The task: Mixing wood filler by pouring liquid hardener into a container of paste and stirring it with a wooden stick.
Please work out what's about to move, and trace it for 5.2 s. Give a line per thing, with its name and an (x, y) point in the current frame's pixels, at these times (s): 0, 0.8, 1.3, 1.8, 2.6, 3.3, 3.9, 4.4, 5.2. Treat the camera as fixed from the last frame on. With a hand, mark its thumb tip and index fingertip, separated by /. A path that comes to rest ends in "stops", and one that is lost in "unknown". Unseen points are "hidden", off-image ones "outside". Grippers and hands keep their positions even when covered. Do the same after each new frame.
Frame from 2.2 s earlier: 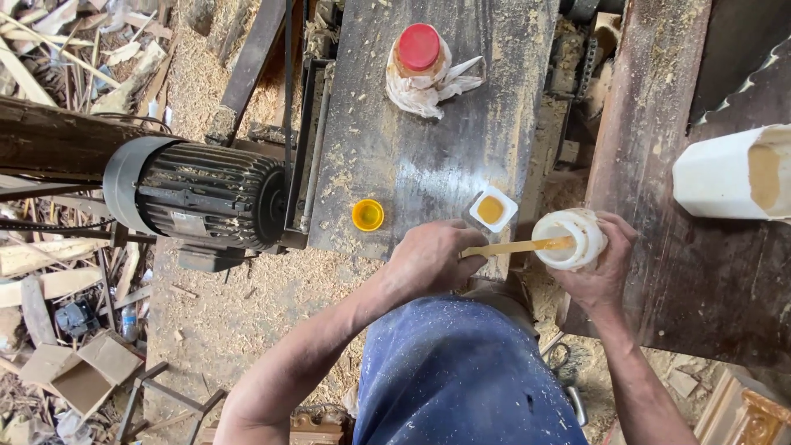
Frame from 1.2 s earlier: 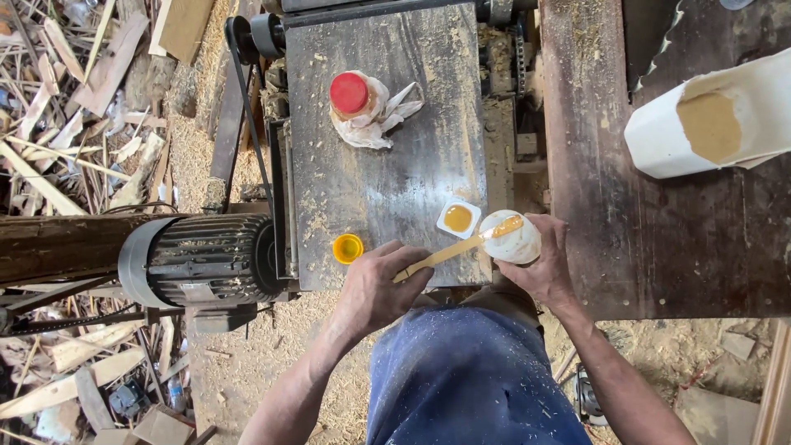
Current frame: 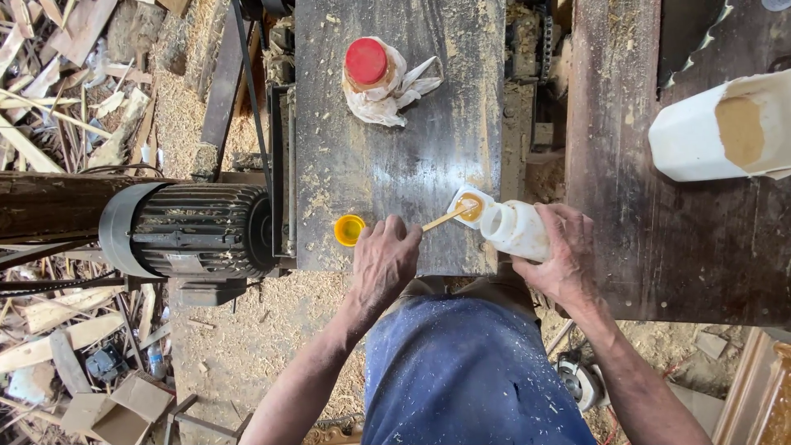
flat wooden stick: (426, 227) (442, 234) (437, 224) (437, 224) (438, 228) (440, 232) (437, 231) (443, 208) (452, 209)
open white plastic jar: (517, 230) (499, 234) (606, 235) (651, 245) stops
left hand: (408, 239)/(409, 240) (438, 246)/(436, 246) (430, 228)/(421, 238) (421, 235)/(418, 229) (418, 249)/(433, 235) (414, 254)/(428, 244) (414, 249)/(427, 237) (427, 225)/(434, 216) (426, 223)/(435, 222)
right hand: (518, 256)/(538, 209) (492, 262)/(518, 215) (574, 252)/(645, 225) (618, 251)/(690, 245) (454, 216)/(476, 188) (453, 226)/(474, 192) (454, 223)/(474, 188) (454, 225)/(471, 188) (458, 221)/(478, 183)

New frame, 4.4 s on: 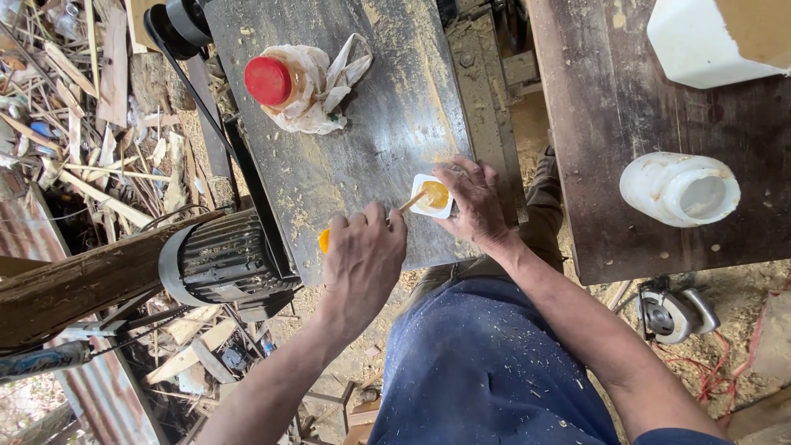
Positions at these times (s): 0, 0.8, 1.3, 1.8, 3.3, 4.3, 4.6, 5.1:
flat wooden stick: (395, 213) (403, 213) (417, 235) (396, 228) (403, 240) (438, 363) (483, 408) outside
small square white cup: (433, 195) (433, 193) (433, 194) (429, 195) (428, 196) (529, 288) (554, 300) (701, 330)
left hand: (379, 238)/(390, 224) (373, 240)/(389, 232) (434, 210)/(442, 209) (414, 210)/(418, 213) (424, 219)/(433, 221) (498, 341)/(509, 332) (530, 365)/(543, 361) outside
right hand: (436, 211)/(434, 172) (435, 208)/(436, 169) (440, 212)/(435, 168) (435, 208)/(434, 168) (437, 212)/(430, 169) (556, 247)/(508, 257) (582, 257)/(546, 262) (744, 284)/(697, 286)

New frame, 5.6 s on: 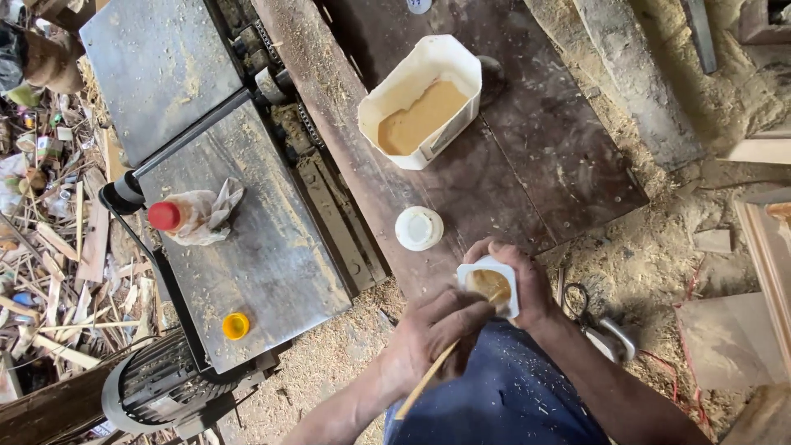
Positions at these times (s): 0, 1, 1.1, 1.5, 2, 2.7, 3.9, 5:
flat wooden stick: (446, 354) (497, 282) (522, 261) (603, 217) (571, 198) (577, 181) (518, 204) hidden
small square white cup: (489, 286) (556, 226) (570, 208) (586, 175) (565, 169) (564, 150) (559, 179) (499, 146)
left hand: (482, 313)/(491, 311) (525, 255)/(537, 238) (553, 231)/(567, 216) (613, 175)/(635, 155) (589, 143)/(597, 123) (592, 143)/(600, 125) (446, 115)/(449, 100) (475, 121)/(478, 128)
right hand: (493, 248)/(473, 261) (591, 206)/(570, 202) (593, 186)/(583, 183) (603, 142)/(580, 147) (570, 132)/(546, 145) (568, 111)/(542, 123) (547, 150)/(525, 182) (476, 130)/(475, 143)

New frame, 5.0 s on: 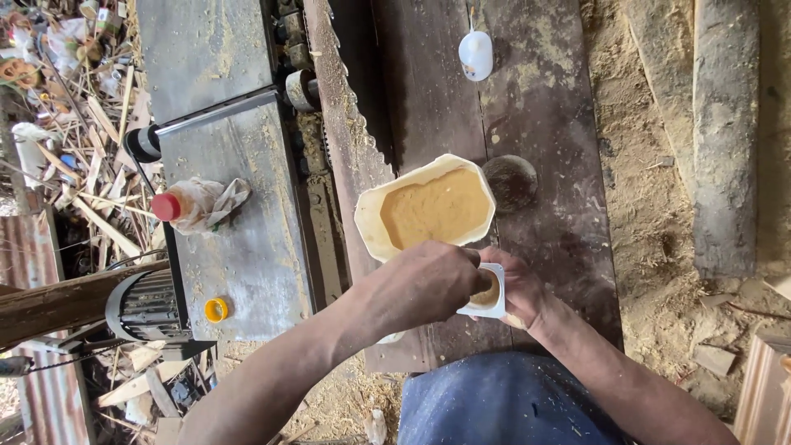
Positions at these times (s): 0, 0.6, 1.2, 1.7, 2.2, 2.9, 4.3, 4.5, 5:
flat wooden stick: hidden (406, 301) (438, 358) (467, 383) (469, 377) (485, 388) (468, 344) (474, 355) (459, 326)
small square white cup: (483, 290) (483, 279) (500, 292) (505, 308) (508, 303) (509, 294) (530, 287) (508, 289) (522, 290)
left hand: (453, 285)/(453, 294) (386, 246)/(426, 226) (475, 339)/(481, 328) (513, 355)/(520, 347) (505, 333)/(514, 320) (516, 360)/(522, 358) (504, 327)/(513, 315) (512, 316)/(517, 308) (486, 313)/(496, 304)
right hand: (466, 265)/(463, 272) (478, 250)/(459, 261) (504, 261)/(491, 268) (506, 276)/(494, 282) (513, 272)/(499, 278) (514, 264)/(502, 272) (547, 260)/(535, 263) (522, 262)/(514, 264) (536, 264)/(529, 266)

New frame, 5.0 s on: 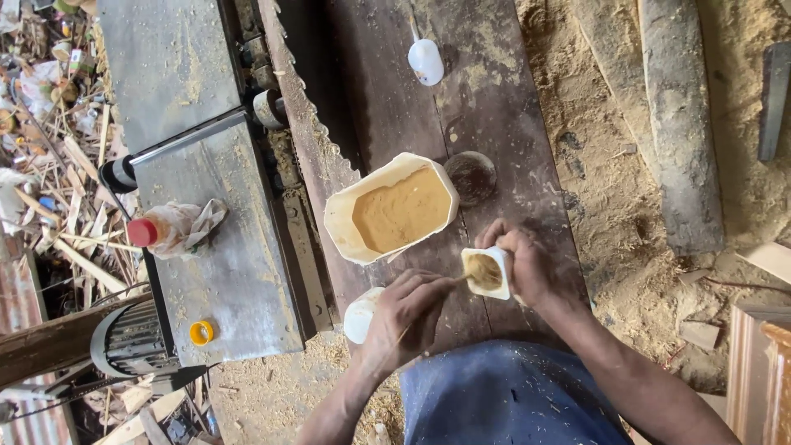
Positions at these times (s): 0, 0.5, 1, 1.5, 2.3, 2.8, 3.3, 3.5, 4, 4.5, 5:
flat wooden stick: (423, 308) (425, 299) (416, 338) (427, 334) (448, 341) (422, 324) (458, 336) (447, 341) (415, 330) (419, 323) (445, 342)
left hand: (447, 293)/(456, 283) (443, 291)/(449, 283) (452, 304)/(467, 295) (458, 307)/(466, 297) (479, 312)/(489, 304) (451, 294)/(463, 284) (481, 317)/(486, 302) (479, 314)/(478, 297) (442, 296)/(450, 283) (438, 300)/(447, 295) (461, 319)/(475, 311)
right hand: (498, 246)/(492, 248) (500, 246)/(492, 247) (486, 246)/(475, 251) (486, 240)/(474, 248) (488, 238)/(476, 246) (493, 246)/(481, 253) (509, 238)/(497, 241) (499, 227)/(471, 244) (488, 230)/(476, 242) (490, 227)/(481, 240) (495, 227)/(485, 236)

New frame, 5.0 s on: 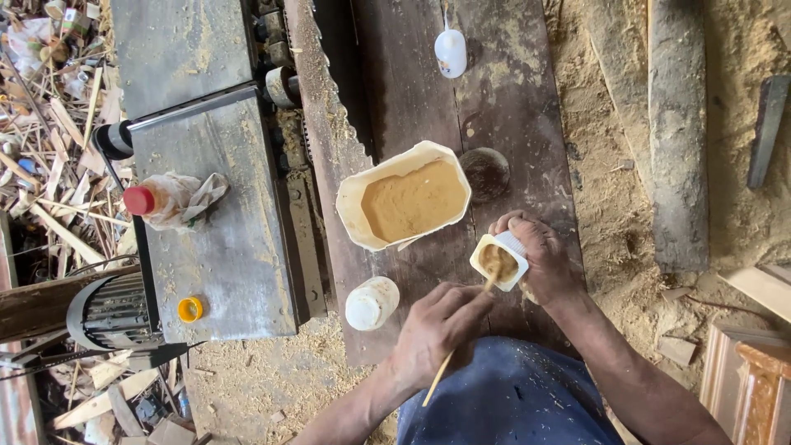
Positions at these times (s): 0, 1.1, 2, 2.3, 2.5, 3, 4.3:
flat wooden stick: (461, 331) (472, 387) (471, 323) (436, 313) (412, 304) (403, 295) (417, 418)
small square white cup: (499, 260) (532, 304) (512, 288) (487, 279) (472, 271) (465, 264) (465, 327)
left hand: (479, 309)/(493, 303) (507, 362)/(524, 348) (433, 224)/(436, 203) (421, 211)/(418, 212) (416, 224)/(412, 228) (430, 250)/(433, 253) (449, 383)/(450, 358)
right hand: (515, 223)/(503, 231) (537, 266)/(521, 276) (501, 255)/(487, 267) (479, 250)/(467, 262) (468, 244)/(455, 256) (454, 230)/(435, 240) (470, 286)/(459, 303)

